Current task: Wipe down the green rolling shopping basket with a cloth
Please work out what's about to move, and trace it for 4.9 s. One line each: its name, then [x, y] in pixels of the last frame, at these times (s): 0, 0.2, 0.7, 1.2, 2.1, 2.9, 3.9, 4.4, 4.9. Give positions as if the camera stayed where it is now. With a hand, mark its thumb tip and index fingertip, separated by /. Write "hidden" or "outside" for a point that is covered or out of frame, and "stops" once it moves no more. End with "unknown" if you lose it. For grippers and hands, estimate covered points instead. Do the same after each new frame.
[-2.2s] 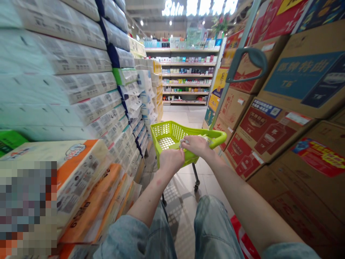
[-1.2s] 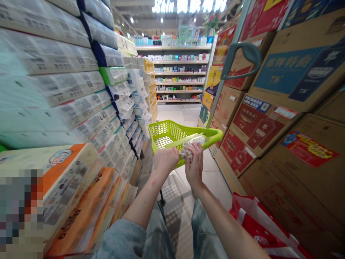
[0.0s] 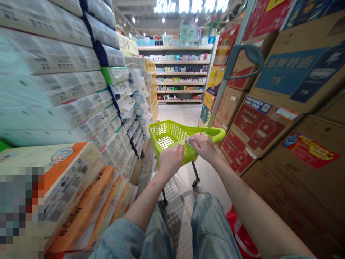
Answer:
green rolling shopping basket: [178, 140] [177, 141] [176, 141] [176, 142] [179, 142] [178, 143] [179, 146] [177, 150] [177, 151]
crumpled grayish cloth: [189, 141] [188, 142] [181, 151] [178, 157] [187, 154] [187, 165] [193, 157] [200, 157] [198, 152]
left hand: [181, 146]/[180, 150] [172, 146]/[175, 156] [169, 144]/[172, 141] [164, 142]/[172, 140] [176, 148]/[184, 145] [178, 152]/[180, 157] [186, 156]/[188, 157] [190, 159]/[192, 159] [197, 164]/[195, 162]
right hand: [191, 140]/[188, 142] [192, 140]/[189, 142] [182, 152]/[180, 153] [179, 156]/[178, 157] [188, 154]/[190, 158] [191, 168]/[185, 159] [194, 158]/[193, 157] [199, 154]/[207, 165] [201, 151]/[200, 149]

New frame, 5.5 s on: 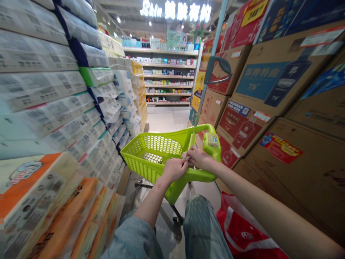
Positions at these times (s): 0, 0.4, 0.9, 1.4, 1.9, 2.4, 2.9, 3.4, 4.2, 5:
green rolling shopping basket: [168, 155] [168, 154] [167, 156] [166, 160] [168, 160] [167, 159] [167, 162] [168, 160] [171, 157] [172, 155]
crumpled grayish cloth: [187, 156] [187, 153] [187, 151] [188, 140] [189, 137] [190, 146] [190, 158] [187, 156] [208, 146] [209, 138]
left hand: [187, 162]/[185, 167] [189, 162]/[187, 167] [189, 163]/[187, 170] [192, 168]/[189, 175] [190, 167]/[189, 174] [190, 167]/[188, 172] [189, 166]/[188, 168] [186, 174]/[182, 162] [200, 175]/[201, 168] [208, 174]/[203, 171]
right hand: [189, 158]/[186, 158] [191, 155]/[187, 153] [191, 152]/[188, 153] [189, 141]/[189, 141] [189, 141]/[190, 139] unknown

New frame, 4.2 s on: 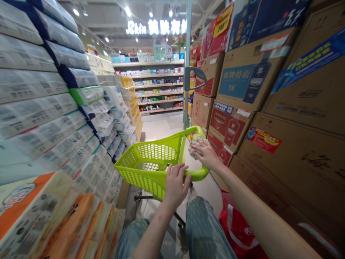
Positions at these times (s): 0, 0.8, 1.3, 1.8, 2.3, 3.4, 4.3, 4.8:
crumpled grayish cloth: [196, 147] [197, 140] [196, 161] [194, 166] [190, 167] [166, 167] [167, 178] [166, 180]
left hand: [189, 175]/[190, 168] [196, 174]/[193, 171] [190, 171]/[183, 156] [200, 178]/[195, 161] [184, 176]/[188, 166] [166, 172]/[171, 164] [174, 189]/[163, 177] [172, 187]/[160, 178]
right hand: [194, 151]/[190, 146] [199, 139]/[195, 139] [197, 164]/[194, 153] [199, 169]/[203, 152] [194, 146]/[190, 152] [183, 157]/[184, 163] [179, 158]/[182, 165] [171, 162]/[183, 168]

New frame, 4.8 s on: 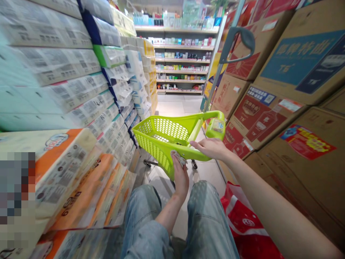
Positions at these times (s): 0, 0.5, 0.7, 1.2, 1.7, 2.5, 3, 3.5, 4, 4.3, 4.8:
green rolling shopping basket: [175, 140] [176, 140] [176, 139] [175, 139] [181, 146] [183, 145] [183, 146] [186, 147] [188, 143] [189, 143] [191, 146]
crumpled grayish cloth: [180, 159] [175, 166] [179, 157] [181, 149] [170, 150] [150, 156] [168, 158] [147, 163] [153, 168] [156, 178] [148, 155]
left hand: [184, 166]/[174, 155] [182, 168]/[170, 158] [183, 165]/[173, 154] [179, 158]/[178, 144] [165, 152]/[169, 146] [146, 156]/[150, 152] [166, 158]/[167, 154] [141, 165]/[147, 160] [150, 168]/[151, 169] [153, 176]/[158, 169] [143, 160]/[146, 159]
right hand: [191, 143]/[200, 151] [189, 141]/[199, 152] [190, 142]/[200, 153] [200, 146]/[208, 158] [215, 145]/[224, 154] [204, 143]/[209, 146] [187, 149]/[193, 154] [193, 150]/[199, 154] [173, 154]/[180, 159] [175, 156]/[181, 162] [182, 158]/[187, 164]

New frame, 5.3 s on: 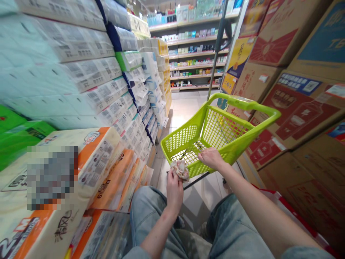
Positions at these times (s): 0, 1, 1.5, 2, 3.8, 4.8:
green rolling shopping basket: [208, 141] [202, 142] [199, 141] [196, 142] stops
crumpled grayish cloth: [180, 170] [171, 161] [178, 157] [173, 160] [172, 162] [185, 162]
left hand: [178, 178]/[179, 169] [167, 160]/[168, 156] [175, 159]/[178, 152] [168, 161]/[166, 159] [172, 160]/[170, 160] [186, 159]/[184, 158]
right hand: [199, 153]/[203, 159] [209, 148]/[217, 151] [199, 149]/[207, 152] [193, 151]/[201, 153] [189, 151]/[195, 154] [194, 150]/[201, 152]

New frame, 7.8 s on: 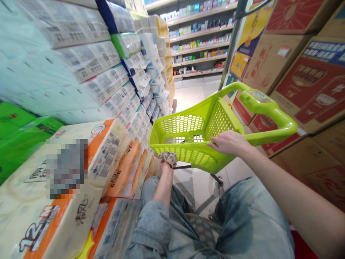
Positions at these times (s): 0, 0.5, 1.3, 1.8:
left hand: [167, 154]/[166, 156] [168, 153]/[165, 154] [173, 155]/[171, 157] [174, 158]/[172, 159]

